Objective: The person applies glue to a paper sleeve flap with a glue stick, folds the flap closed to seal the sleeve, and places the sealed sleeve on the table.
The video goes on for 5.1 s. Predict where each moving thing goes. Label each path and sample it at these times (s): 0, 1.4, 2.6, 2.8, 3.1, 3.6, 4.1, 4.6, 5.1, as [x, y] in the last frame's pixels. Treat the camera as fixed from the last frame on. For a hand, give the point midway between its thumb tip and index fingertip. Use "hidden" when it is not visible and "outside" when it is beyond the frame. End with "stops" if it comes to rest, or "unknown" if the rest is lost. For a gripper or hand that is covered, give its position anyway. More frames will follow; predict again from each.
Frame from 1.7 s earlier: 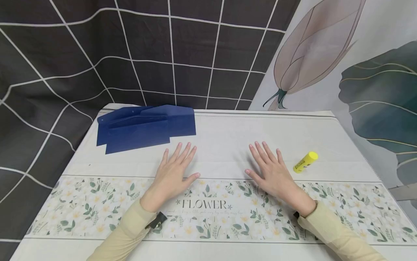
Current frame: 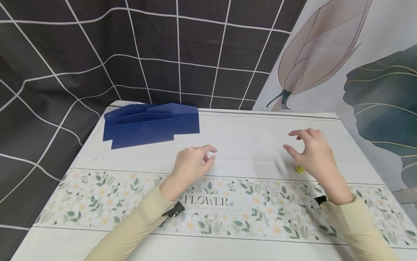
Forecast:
yellow glue stick: [300, 168] [288, 158] [231, 165] [229, 166] [229, 168] [230, 169] [229, 169] [228, 168] [226, 169]
yellow glue stick cap: hidden [300, 150] [246, 157] [244, 157] [245, 159] [245, 160] [245, 160] [257, 151] [271, 154]
left hand: [219, 155] [233, 160] [239, 165] [238, 166] [237, 168] [238, 169] [236, 169] [232, 169] [231, 171]
right hand: [292, 141] [298, 151] [244, 158] [243, 159] [244, 161] [244, 161] [245, 159] [257, 152] [271, 154]

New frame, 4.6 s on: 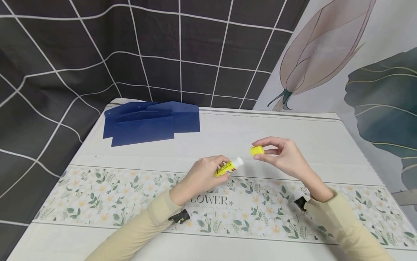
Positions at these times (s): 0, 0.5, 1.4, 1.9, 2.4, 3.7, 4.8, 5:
yellow glue stick: [228, 167] [226, 168] [233, 170] [238, 166] [240, 157] [230, 144] [229, 147] [232, 149]
yellow glue stick cap: [257, 151] [271, 153] [277, 170] [278, 168] hidden hidden hidden hidden
left hand: [233, 168] [231, 170] [238, 172] [242, 169] [244, 156] [230, 146] [228, 148] [231, 150]
right hand: [258, 152] [272, 154] [276, 173] [266, 165] [247, 165] [248, 152] [244, 155] [246, 157]

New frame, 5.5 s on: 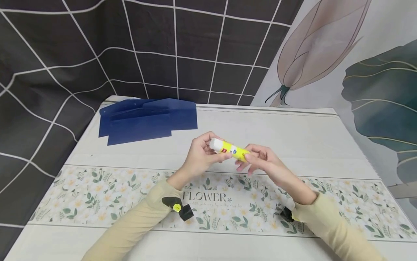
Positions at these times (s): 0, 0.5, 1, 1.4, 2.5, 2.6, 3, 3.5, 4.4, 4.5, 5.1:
yellow glue stick: [231, 149] [231, 150] [230, 149] [231, 152] [232, 152] [230, 150] [231, 147] [231, 147] [230, 144] [230, 144] [241, 140]
left hand: [230, 152] [229, 151] [230, 150] [229, 154] [232, 153] [231, 151] [231, 149] [231, 150] [232, 139] [233, 140] [214, 135]
right hand: [245, 158] [248, 160] [246, 158] [247, 162] [247, 159] [246, 157] [246, 157] [246, 153] [243, 146] [243, 146] [253, 142]

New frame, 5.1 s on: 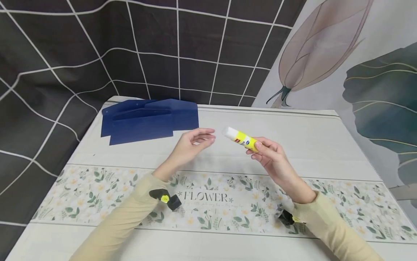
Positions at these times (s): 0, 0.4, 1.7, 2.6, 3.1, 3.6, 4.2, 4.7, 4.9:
yellow glue stick: [243, 140] [246, 142] [250, 143] [249, 144] [250, 144] [253, 144] stops
blue paper envelope: [141, 128] [141, 128] [141, 128] [141, 128] [143, 128] [144, 128] [150, 125] [161, 127] [172, 130]
left hand: [216, 136] [187, 124] [111, 119] [115, 124] [111, 119] [112, 120] [118, 113] [129, 112] [139, 115]
right hand: [255, 143] [258, 145] [263, 146] [262, 146] [264, 147] stops

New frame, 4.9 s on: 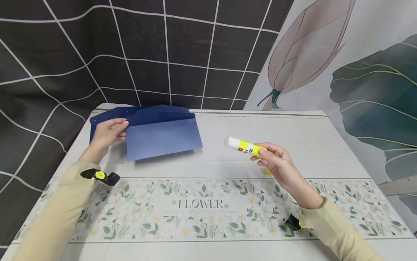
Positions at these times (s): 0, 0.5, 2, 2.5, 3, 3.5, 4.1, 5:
yellow glue stick: [246, 148] [246, 153] [248, 156] [247, 159] [243, 157] [240, 157] [239, 158] [222, 165]
blue paper envelope: [163, 137] [187, 154] [213, 185] [216, 186] [216, 186] [217, 185] [219, 181] [219, 182]
left hand: [128, 121] [154, 133] [184, 165] [183, 165] [200, 205] [204, 218] [207, 214] [206, 213]
right hand: [259, 150] [259, 154] [262, 154] [261, 155] [257, 151] [252, 148] [249, 148] [221, 166]

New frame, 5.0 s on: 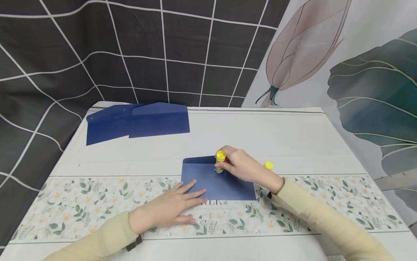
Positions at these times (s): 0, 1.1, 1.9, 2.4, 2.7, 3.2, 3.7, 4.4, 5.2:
yellow glue stick: [220, 162] [220, 163] [211, 165] [208, 164] [202, 163] [190, 162] [187, 163] [213, 165] [227, 162]
right hand: [219, 164] [218, 165] [209, 168] [205, 167] [199, 165] [189, 165] [186, 167] [210, 168] [225, 164]

